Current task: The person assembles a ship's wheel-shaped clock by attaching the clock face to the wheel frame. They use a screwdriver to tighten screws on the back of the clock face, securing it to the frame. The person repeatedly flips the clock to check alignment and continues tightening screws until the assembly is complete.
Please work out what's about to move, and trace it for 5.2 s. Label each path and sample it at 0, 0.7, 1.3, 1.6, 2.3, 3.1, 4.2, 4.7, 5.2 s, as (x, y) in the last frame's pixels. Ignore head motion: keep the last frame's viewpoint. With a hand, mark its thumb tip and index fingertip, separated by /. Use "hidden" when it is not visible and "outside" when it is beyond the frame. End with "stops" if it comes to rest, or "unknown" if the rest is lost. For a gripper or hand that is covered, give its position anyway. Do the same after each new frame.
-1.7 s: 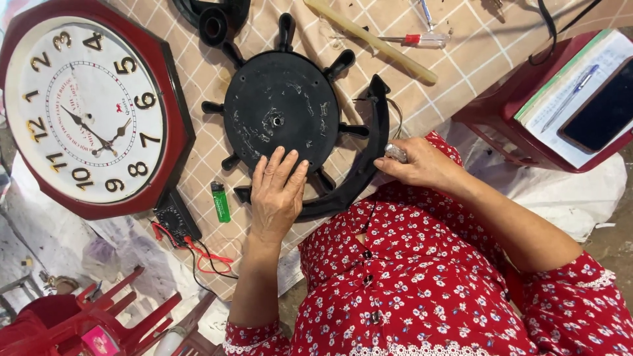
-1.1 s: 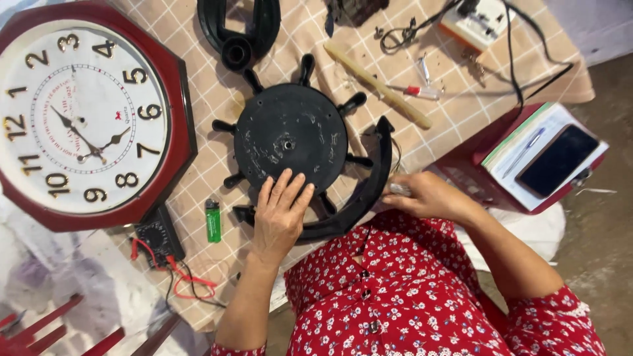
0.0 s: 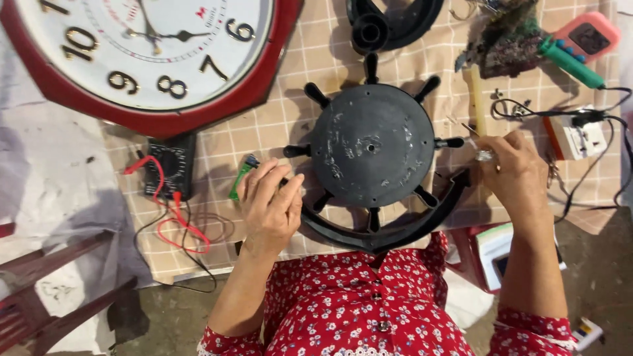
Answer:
clear-handled screwdriver: (483, 155) (469, 168) (503, 189) (490, 221) (428, 179) (449, 206) (510, 252) (492, 239) (431, 222)
small silver screw: hidden hidden hidden hidden (343, 151) (381, 202) (396, 204) stops
left hand: (299, 185)/(302, 177) (338, 202)/(343, 196) (301, 132)/(305, 128) (301, 130)/(304, 124) (329, 156)/(327, 151) (370, 202)/(363, 199) (381, 196)/(378, 195) (368, 213)/(368, 203) (359, 205)/(371, 197)
right hand: (494, 160)/(478, 142) (453, 174)/(449, 159) (488, 180)/(492, 168) (476, 213)/(476, 199) (430, 185)/(437, 165) (442, 207)/(443, 185) (489, 233)/(485, 212) (476, 224)/(474, 206) (424, 231)/(428, 217)

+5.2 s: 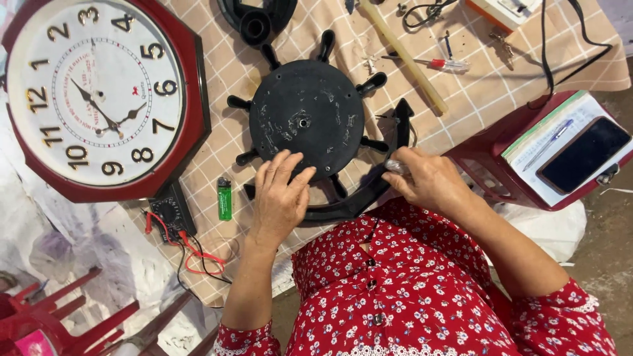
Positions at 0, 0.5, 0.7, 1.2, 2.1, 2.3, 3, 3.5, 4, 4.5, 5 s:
clear-handled screwdriver: (395, 166) (392, 165) (394, 162) (402, 152) (404, 150) (404, 145) (366, 170) (342, 162) (349, 165) (322, 173) hidden
left hand: (308, 181)/(313, 169) (329, 174)/(324, 161) (328, 173)/(327, 163) (328, 170)/(332, 160) (330, 169)/(342, 156) (331, 173)/(342, 156) (326, 173)/(329, 165) (328, 178)/(331, 168) (321, 186)/(308, 162) (309, 177)/(313, 162) (309, 174)/(315, 165)
right hand: (389, 178)/(392, 163) (389, 171)/(392, 170) (393, 167)/(391, 171) (399, 161)/(392, 160) (403, 158)/(397, 160) (399, 153)/(394, 150) (359, 180)/(351, 160) (338, 169)/(332, 155) (335, 170)/(344, 157) (330, 169)/(314, 158) (326, 169)/(311, 163)

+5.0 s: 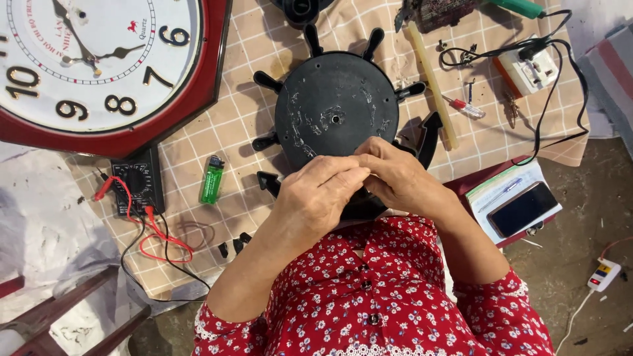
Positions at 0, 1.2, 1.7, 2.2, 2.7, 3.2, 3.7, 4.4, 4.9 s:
ship's wheel and anchor clock: (336, 119) (336, 119) (336, 119) (336, 119) (332, 123) (329, 119) (327, 117) (194, 102) (202, 103)
clear-handled screwdriver: hidden (369, 173) (388, 181) (379, 185) (497, 145) (445, 159) (600, 235) hidden hidden
left hand: (365, 177)/(373, 170) (377, 183)/(385, 177) (390, 190)/(394, 181) (377, 191)/(389, 187) (271, 190)/(265, 174) (272, 191)/(269, 167) (285, 195)/(277, 161) (175, 238)/(145, 192) (176, 229)/(155, 178)
right hand: (357, 175)/(344, 164) (357, 190)/(358, 170) (367, 182)/(363, 169) (364, 181)/(360, 173) (478, 156)/(473, 159) (430, 166)/(436, 142) (442, 161)/(436, 140) (414, 159)/(400, 143) (428, 164)/(409, 149)

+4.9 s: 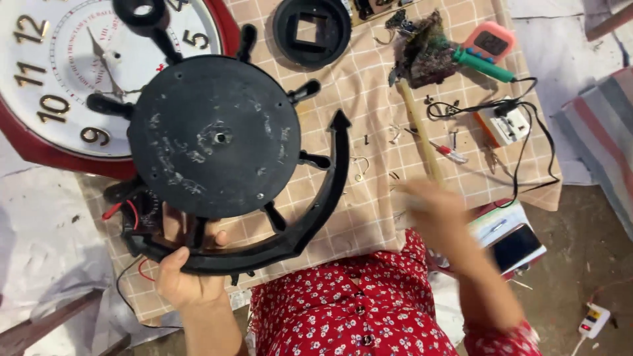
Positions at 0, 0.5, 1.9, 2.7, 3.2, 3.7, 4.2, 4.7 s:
ship's wheel and anchor clock: (218, 137) (231, 156) (340, 156) (368, 158) (325, 187) (309, 179) (319, 183) (311, 180)
clear-handled screwdriver: hidden hidden hidden hidden hidden (441, 133) (370, 164) (352, 161)
left hand: (185, 250)/(169, 202) (197, 253)/(191, 220) (300, 231)/(291, 183) (311, 196)/(310, 174) (275, 215)/(273, 201) (264, 212)/(247, 212) (282, 212)/(276, 197) (288, 201)/(269, 176)
right hand: (417, 201)/(400, 187) (369, 201)/(360, 189) (338, 210)/(335, 186) (438, 150)/(411, 94) (400, 139)/(385, 131) (447, 124)/(435, 119) (366, 172)/(365, 150) (351, 167)/(347, 137)

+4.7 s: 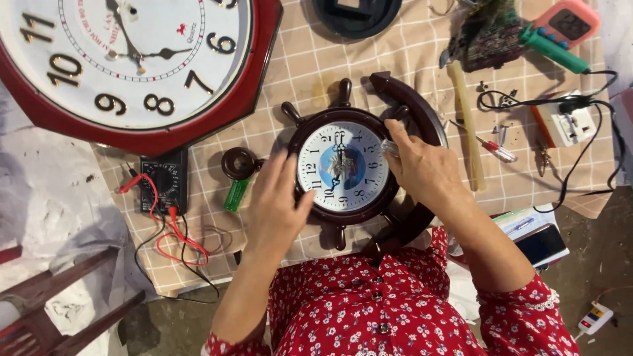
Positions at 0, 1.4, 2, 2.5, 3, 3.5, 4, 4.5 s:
clear-handled screwdriver: (390, 148) (434, 164) (456, 150) (459, 166) (458, 173) (403, 169) (392, 171) (396, 169)
left hand: (317, 189)/(299, 160) (304, 201)/(289, 197) (308, 186)/(279, 174) (313, 181)/(285, 163) (308, 173)/(281, 161) (314, 181)/(284, 160) stops
right hand: (388, 155)/(388, 121) (426, 164)/(426, 144) (442, 154)/(450, 133) (443, 177)/(453, 151) (446, 183)/(451, 156) (416, 167)/(414, 164) (411, 162)/(406, 165) (420, 163)/(415, 165)

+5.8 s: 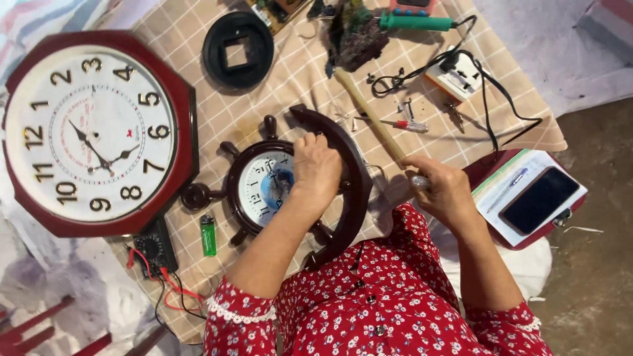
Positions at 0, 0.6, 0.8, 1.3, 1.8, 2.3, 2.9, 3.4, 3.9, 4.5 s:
clear-handled screwdriver: (419, 182) (428, 186) (408, 191) (389, 202) (359, 264) (313, 273) (370, 190) (374, 182) (352, 173) (327, 161)
thin curved wire scrap: hidden hidden hidden hidden (319, 232) (245, 237) (176, 242) stops
left hand: (330, 164)/(326, 164) (325, 149)/(320, 153) (315, 163)/(315, 167) (318, 150)/(318, 147) (304, 236)/(312, 232) (170, 264)/(172, 251) (237, 229)/(219, 216) (241, 215)/(233, 213) (239, 209)/(227, 206) (241, 211)/(232, 208)
right hand: (407, 177)/(399, 164) (421, 180)/(414, 168) (401, 185)/(393, 172) (408, 193)/(386, 185) (346, 253)/(332, 250) (304, 250)/(282, 259) (360, 188)/(353, 169) (360, 182)/(359, 160) (340, 177)/(334, 154) (320, 171)/(327, 152)

